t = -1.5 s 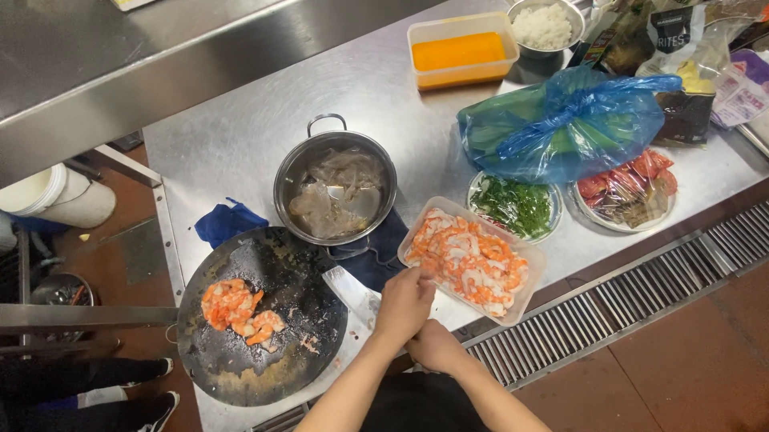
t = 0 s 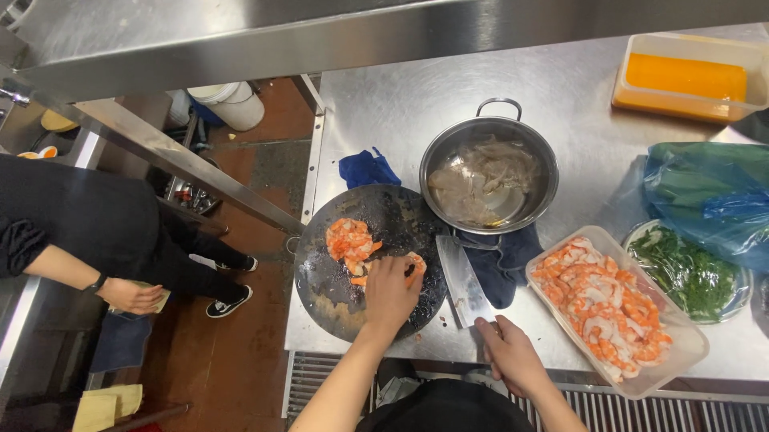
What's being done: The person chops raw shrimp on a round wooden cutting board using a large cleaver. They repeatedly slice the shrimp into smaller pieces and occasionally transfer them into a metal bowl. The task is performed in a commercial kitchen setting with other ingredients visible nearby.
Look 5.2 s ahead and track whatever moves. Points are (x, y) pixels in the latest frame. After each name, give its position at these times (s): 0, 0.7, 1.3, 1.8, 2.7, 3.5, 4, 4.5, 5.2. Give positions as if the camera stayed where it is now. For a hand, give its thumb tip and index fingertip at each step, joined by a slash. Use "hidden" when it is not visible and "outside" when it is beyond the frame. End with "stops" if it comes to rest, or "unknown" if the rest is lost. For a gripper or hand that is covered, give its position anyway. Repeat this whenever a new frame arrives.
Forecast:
large steel cleaver: (464, 286) (447, 284) (441, 283) (434, 280) (424, 280) (465, 336) (503, 323) (533, 351) (514, 325)
cooked shrimp half, orange and white: (416, 263) (414, 266) (414, 267) (413, 265) (415, 266) (413, 262) (421, 240) hidden hidden
left hand: (421, 275)/(410, 264) (412, 272)/(414, 261) (416, 272)/(415, 264) (414, 272)/(416, 263) (408, 280)/(407, 274) (425, 276)/(406, 255) (417, 241)/(421, 241) (547, 296)/(557, 282) (433, 279)/(431, 274)
right hand: (479, 319)/(487, 341) (466, 314)/(479, 337) (455, 312)/(471, 329) (453, 305)/(467, 319) (440, 309)/(457, 323) (497, 361)/(520, 378) (529, 360)/(533, 379) (542, 369)/(559, 392) (533, 364)/(547, 386)

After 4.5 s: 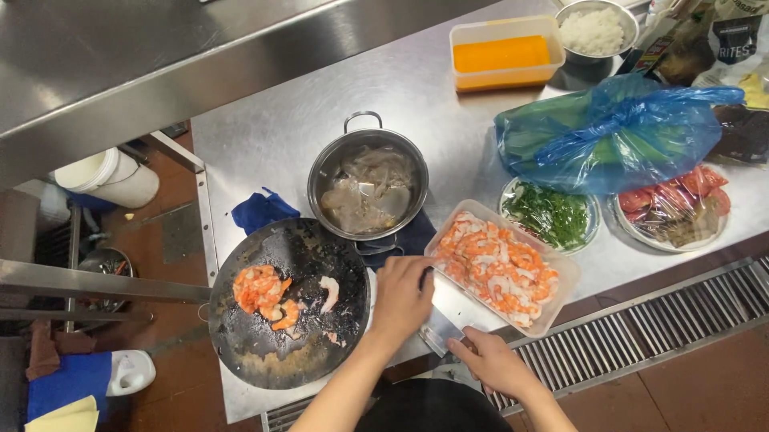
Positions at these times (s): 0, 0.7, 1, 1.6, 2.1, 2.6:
large steel cleaver: (437, 329) (416, 311) (431, 310) (423, 308) (368, 315) (376, 307)
pale curved shrimp half: (330, 292) (341, 293) (387, 273) hidden hidden hidden
orange cooked shrimp: (287, 317) (287, 317) (287, 317) (287, 317) (287, 317) (316, 294)
left hand: (429, 276)/(436, 261) (341, 296)/(338, 292) (387, 274)/(386, 262) (388, 318)/(388, 299) (255, 310)/(258, 309) (313, 299)/(299, 305)
right hand: (448, 342)/(468, 356) (441, 340)/(458, 355) (453, 341)/(468, 359) (446, 340)/(461, 358) (396, 342)/(417, 356) (400, 335)/(419, 350)

